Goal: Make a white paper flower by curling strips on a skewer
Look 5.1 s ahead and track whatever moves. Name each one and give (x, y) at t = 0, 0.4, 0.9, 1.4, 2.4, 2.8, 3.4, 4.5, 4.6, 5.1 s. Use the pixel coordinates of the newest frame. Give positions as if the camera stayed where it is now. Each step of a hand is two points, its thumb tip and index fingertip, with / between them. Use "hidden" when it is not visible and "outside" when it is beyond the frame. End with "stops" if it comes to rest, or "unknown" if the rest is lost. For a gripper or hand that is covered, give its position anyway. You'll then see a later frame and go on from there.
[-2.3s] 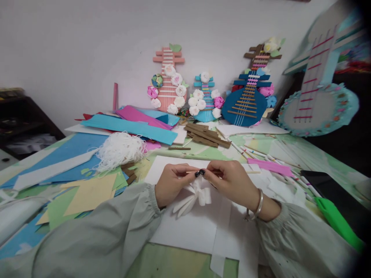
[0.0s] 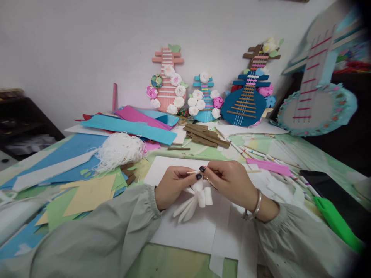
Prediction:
white paper flower: (197, 195) (200, 197) (201, 196) (202, 195) (201, 192) (202, 191) (197, 194) (207, 261) (206, 260) (207, 266)
wooden skewer: (223, 171) (222, 172) (220, 172) (219, 172) (217, 170) (216, 171) (220, 178) (243, 242) (243, 243) (241, 246)
left hand: (203, 176)/(201, 183) (202, 180)/(201, 186) (203, 183)/(203, 187) (203, 183)/(202, 187) (201, 177)/(202, 183) (202, 180)/(204, 182) (196, 198)/(195, 179) (208, 271)/(207, 241) (211, 272)/(209, 244) (210, 275)/(210, 266)
right hand: (203, 168)/(215, 182) (200, 171)/(212, 181) (200, 173)/(208, 179) (201, 175)/(209, 178) (206, 169)/(209, 177) (203, 171)/(217, 181) (198, 173)/(226, 190) (215, 235)/(237, 260) (215, 234)/(236, 257) (213, 237)/(228, 249)

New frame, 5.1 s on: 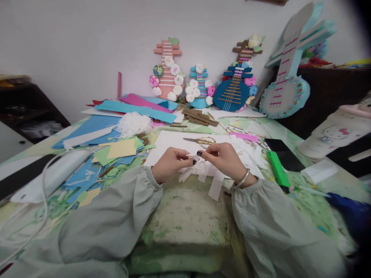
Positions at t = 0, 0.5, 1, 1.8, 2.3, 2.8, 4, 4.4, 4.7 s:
white paper flower: (196, 164) (196, 166) (195, 167) (195, 167) (197, 164) (196, 163) (191, 156) (191, 156) (190, 152)
left hand: (197, 162)/(198, 164) (197, 163)/(198, 164) (195, 164)/(199, 163) (197, 160)/(201, 159) (193, 161)/(199, 159) (195, 163)/(199, 157) (194, 153)/(182, 155) (194, 153)/(181, 156) (193, 154)/(186, 146)
right hand: (199, 151)/(207, 161) (198, 155)/(204, 159) (197, 157)/(204, 159) (198, 157)/(205, 158) (196, 157)/(207, 163) (197, 158)/(205, 159) (193, 160)/(204, 160) stops

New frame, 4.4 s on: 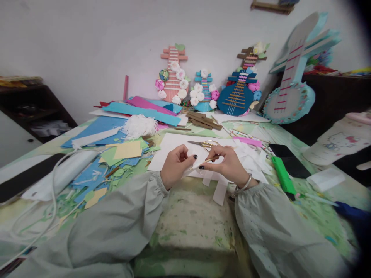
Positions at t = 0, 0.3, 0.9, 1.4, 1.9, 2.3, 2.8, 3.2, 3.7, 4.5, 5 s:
wooden skewer: (213, 160) (213, 160) (215, 159) (216, 158) (215, 157) (215, 154) (216, 153) (216, 154) (216, 156) (218, 156) (220, 156)
left hand: (200, 157)/(187, 159) (199, 157)/(192, 149) (201, 165)/(203, 162) (203, 166)/(204, 158) (203, 165)/(205, 157) (199, 159)/(201, 153) (193, 156)/(198, 154) (193, 156)/(197, 154) (190, 154)/(190, 159) (192, 153)/(192, 154) (190, 156)/(191, 157)

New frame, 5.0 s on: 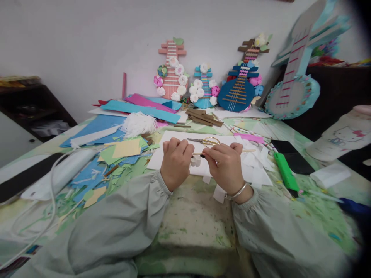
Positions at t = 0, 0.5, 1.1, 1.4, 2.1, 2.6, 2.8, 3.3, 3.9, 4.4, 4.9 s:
white paper flower: (196, 161) (197, 160) (197, 162) (197, 163) (197, 162) (199, 152) (197, 157) (197, 158) (192, 150) (203, 166) (200, 167)
left hand: (189, 153)/(191, 155) (194, 152)/(192, 155) (189, 154)/(192, 159) (188, 156)/(190, 160) (195, 155)/(196, 152) (199, 157)/(192, 142) (200, 159)/(195, 152) (201, 158)/(196, 156) (192, 154)/(188, 146) (205, 170)/(205, 163) (203, 165)/(200, 160)
right hand: (204, 151)/(203, 156) (206, 150)/(205, 155) (209, 151)/(205, 158) (209, 151)/(204, 159) (198, 156)/(204, 164) (205, 149)/(211, 163) (202, 151)/(209, 165) (200, 155)/(200, 158) (213, 152)/(214, 160) (206, 156)/(206, 156) (202, 159)/(206, 164)

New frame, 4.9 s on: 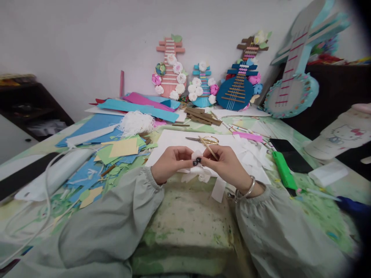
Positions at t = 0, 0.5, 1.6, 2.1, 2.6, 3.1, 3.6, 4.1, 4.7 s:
white paper flower: (198, 166) (198, 171) (198, 173) (197, 178) (198, 176) (198, 179) (200, 177) (200, 175) (200, 174)
wooden skewer: (213, 154) (221, 157) (219, 159) (220, 158) (220, 158) (220, 158) (217, 156) (213, 156) (212, 156)
right hand: (199, 158)/(204, 163) (207, 157)/(196, 149) (202, 156)/(202, 161) (201, 156)/(208, 167) (201, 156)/(207, 165) (202, 156)/(208, 165) (201, 157)/(204, 163) stops

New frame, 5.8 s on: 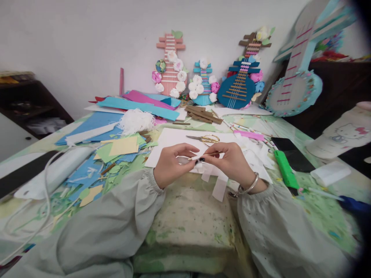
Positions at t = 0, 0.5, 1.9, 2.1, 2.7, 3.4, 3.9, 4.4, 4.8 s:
white paper flower: (201, 164) (200, 162) (198, 158) (198, 158) (199, 157) (199, 157) (196, 156) stops
left hand: (199, 162)/(200, 153) (198, 158)/(197, 150) (197, 158)/(189, 152) (197, 158)/(190, 150) (198, 158)/(193, 156) (198, 161)/(190, 156) (200, 159)/(188, 151) (197, 160)/(186, 149) (196, 159)/(185, 149)
right hand: (202, 156)/(203, 158) (202, 154)/(202, 157) (203, 149)/(206, 159) (203, 149)/(206, 159) (203, 149)/(207, 159) (203, 150)/(206, 156) (202, 153)/(205, 156) stops

